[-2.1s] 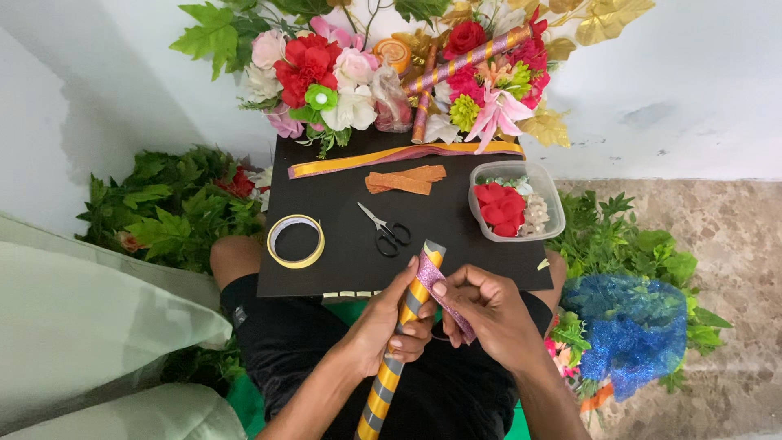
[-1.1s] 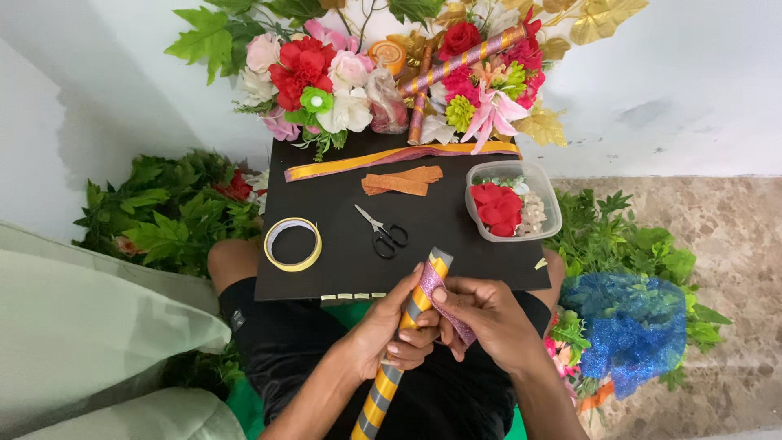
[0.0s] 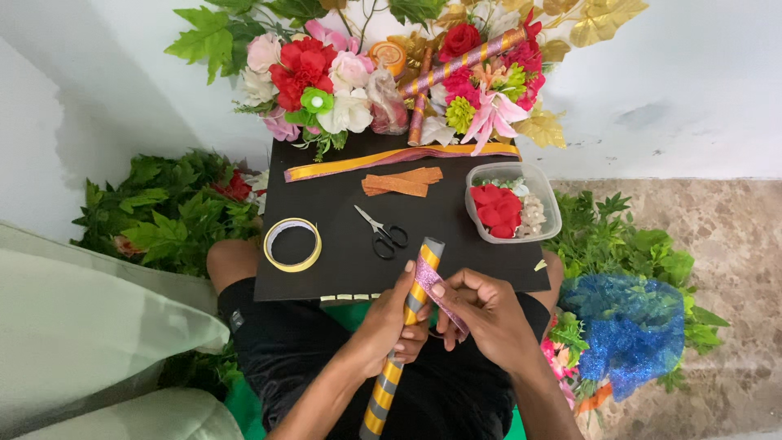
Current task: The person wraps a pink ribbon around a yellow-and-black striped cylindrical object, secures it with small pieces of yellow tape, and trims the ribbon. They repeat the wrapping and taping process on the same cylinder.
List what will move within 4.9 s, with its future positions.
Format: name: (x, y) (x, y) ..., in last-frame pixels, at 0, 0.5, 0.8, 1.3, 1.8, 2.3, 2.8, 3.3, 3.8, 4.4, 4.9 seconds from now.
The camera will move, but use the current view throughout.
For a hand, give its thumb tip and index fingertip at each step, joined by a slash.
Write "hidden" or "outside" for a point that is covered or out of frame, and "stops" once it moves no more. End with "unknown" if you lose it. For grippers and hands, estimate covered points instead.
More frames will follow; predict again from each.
yellow-and-gray striped tube: (401, 340) (401, 343) (402, 343) (386, 311) (395, 328) (382, 331) (371, 336) (369, 336) (362, 331) (356, 335) (356, 329)
pink glitter ribbon: (445, 303) (446, 305) (447, 306) (445, 274) (449, 297) (452, 304) (452, 315) hidden hidden (450, 312) hidden
left hand: (411, 260)/(418, 317) (414, 261)/(417, 319) (414, 264)/(417, 324) (439, 292)/(406, 304) (450, 314)/(410, 327) (448, 313)/(416, 326) (453, 332)/(415, 323) (449, 324)/(411, 323) (449, 326)/(408, 320) (441, 322)/(402, 321) (445, 321)/(400, 321)
right hand: (434, 289)/(437, 308) (433, 288)/(437, 308) (434, 293)/(441, 313) (457, 291)/(451, 270) (457, 299)/(456, 274) (462, 311)/(457, 280) (457, 307)/(449, 286) (456, 306)/(446, 287) (452, 313)/(444, 294) (454, 295)/(440, 291) (450, 308)/(439, 293)

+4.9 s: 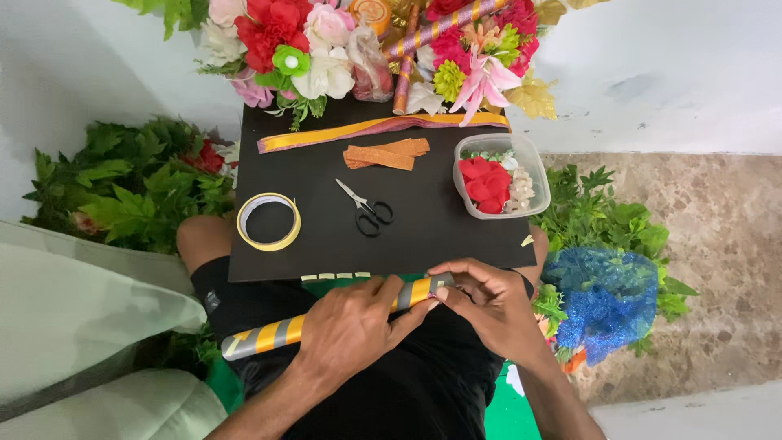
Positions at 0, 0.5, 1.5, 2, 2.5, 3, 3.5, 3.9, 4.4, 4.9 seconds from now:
yellow-and-gray striped tube: (338, 315) (341, 320) (374, 324) (376, 327) (381, 323) (371, 304) (368, 303) (377, 316) (378, 330) (373, 319)
pink glitter ribbon: hidden hidden (430, 284) (431, 284) (434, 290) (436, 300) (430, 298) (436, 287) (420, 273) (423, 289)
left hand: (433, 305)/(386, 306) (434, 306)/(389, 307) (409, 256)/(402, 301) (397, 236)/(404, 292) (399, 244)/(400, 292) (417, 267)/(413, 274) (406, 259)/(403, 267) (383, 250)/(413, 278) (404, 269)/(413, 290) (416, 280)/(418, 280)
right hand: (438, 292)/(426, 276) (443, 290)/(429, 276) (425, 282)/(420, 293) (425, 272)/(423, 288) (434, 278)/(433, 277) (431, 292)/(428, 289) (429, 291)/(426, 294) (437, 280)/(434, 273) (423, 267)/(424, 268) (428, 276)/(429, 276)

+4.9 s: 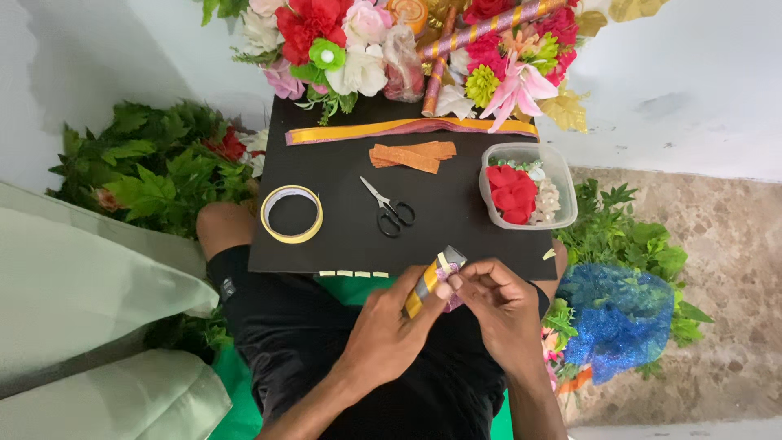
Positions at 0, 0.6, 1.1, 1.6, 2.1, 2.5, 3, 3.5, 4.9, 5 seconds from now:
yellow-and-gray striped tube: (397, 320) (370, 322) (292, 355) (294, 357) (289, 355) (304, 342) (306, 343) (311, 342) (325, 340) (324, 338)
pink glitter ribbon: (450, 295) (417, 300) (329, 329) (330, 331) (363, 307) (391, 301) (390, 301) (392, 297) (412, 303) (413, 300)
small piece of yellow tape: hidden hidden (379, 273) (378, 274) (391, 289) (394, 288) (391, 291) (399, 291) (410, 288) (411, 286)
left hand: (445, 285)/(443, 284) (404, 303)/(408, 304) (315, 338)/(323, 352) (323, 337)/(331, 350) (350, 312)/(353, 311) (376, 302)/(377, 300) (378, 305)/(374, 298) (383, 309)/(376, 296) (395, 309)/(385, 294) (397, 309)/(389, 294)
right hand: (455, 281)/(455, 282) (443, 294)/(438, 298) (385, 282)/(381, 284) (384, 275)/(383, 283) (399, 285)/(404, 293) (394, 291)/(401, 295) (394, 293)/(399, 294) (400, 292)/(398, 271) (409, 276)/(396, 290) (412, 278)/(397, 287)

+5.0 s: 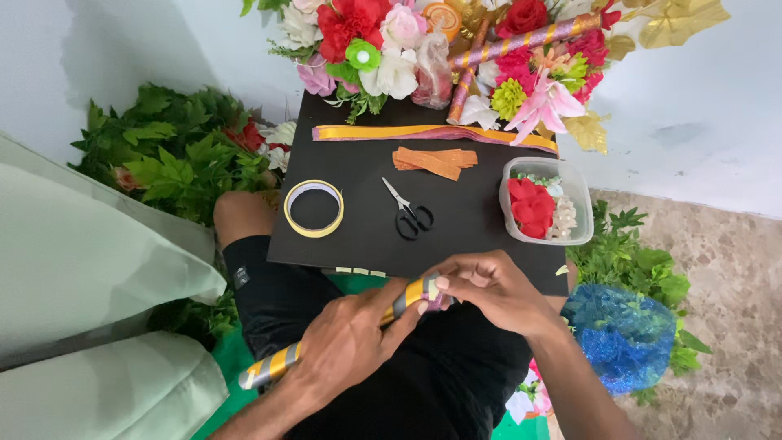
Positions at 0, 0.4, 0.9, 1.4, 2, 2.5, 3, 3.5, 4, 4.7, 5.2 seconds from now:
yellow-and-gray striped tube: (345, 331) (346, 334) (349, 335) (350, 330) (349, 331) (348, 329) (374, 314) (393, 334) (404, 336) (412, 334) (425, 329)
pink glitter ribbon: (434, 302) (432, 306) (436, 307) (441, 298) (440, 307) (435, 299) (428, 291) (454, 293) (460, 294) (468, 297) (477, 297)
small piece of yellow tape: (434, 287) (432, 291) hidden hidden hidden hidden (425, 268) (442, 247) hidden hidden hidden
left hand: (418, 309)/(409, 293) (419, 309)/(410, 299) (423, 313)/(415, 303) (425, 309)/(410, 294) (429, 315)/(411, 295) (425, 313)/(406, 295) (416, 288)/(390, 307) (433, 257)/(428, 302) (430, 242)/(428, 307) (441, 245)/(433, 309) (452, 256)/(453, 313)
right hand: (436, 280)/(419, 287) (437, 284)/(421, 288) (432, 302)/(420, 295) (436, 287)/(422, 283) (437, 295)/(423, 286) (435, 288)/(420, 290) (442, 279)/(423, 286) (449, 283)/(441, 302) (450, 276)/(451, 296) (458, 279)/(441, 284) (468, 278)/(454, 289)

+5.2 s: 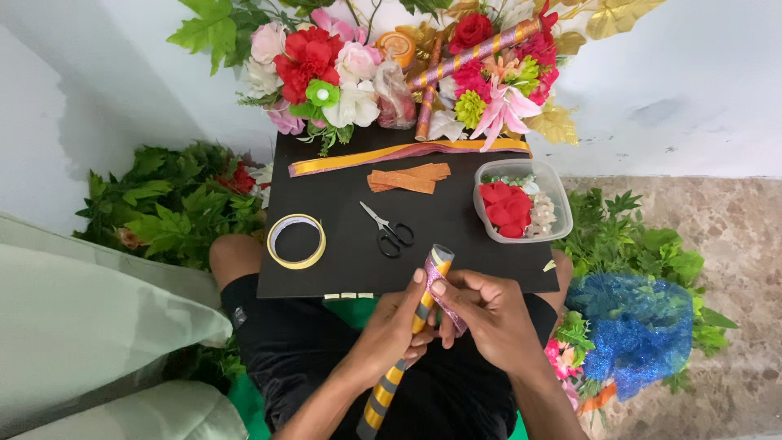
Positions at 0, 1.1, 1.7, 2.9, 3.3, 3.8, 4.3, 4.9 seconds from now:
yellow-and-gray striped tube: (403, 343) (400, 343) (403, 341) (401, 326) (400, 332) (399, 336) (406, 339) (404, 331)
left hand: (419, 269)/(430, 325) (409, 259)/(412, 322) (417, 261)/(419, 325) (404, 251)/(409, 314) (404, 254)/(407, 317) (409, 259)/(408, 322) (416, 260)/(419, 324) (417, 259)/(418, 313)
right hand: (435, 288)/(427, 300) (429, 289)/(436, 312) (432, 289)/(419, 300) (428, 282)/(434, 304) (425, 283)/(430, 304) (428, 287)/(429, 296) (433, 287)/(425, 307) (431, 282)/(420, 286)

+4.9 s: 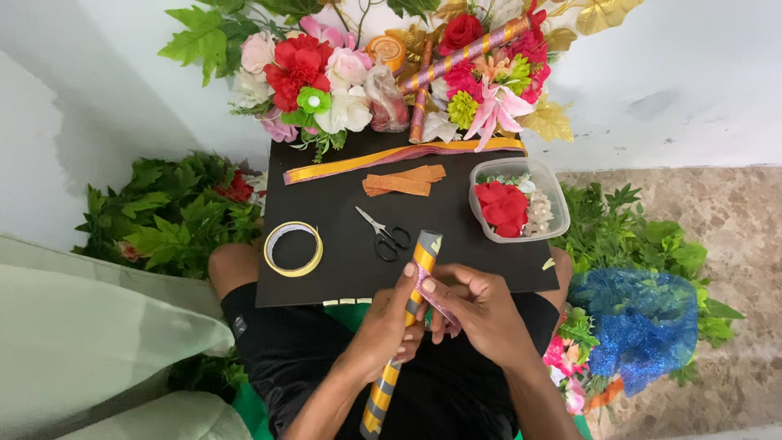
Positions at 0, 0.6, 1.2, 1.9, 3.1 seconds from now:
right hand: (424, 285)/(414, 288) (424, 288)/(425, 308) stops

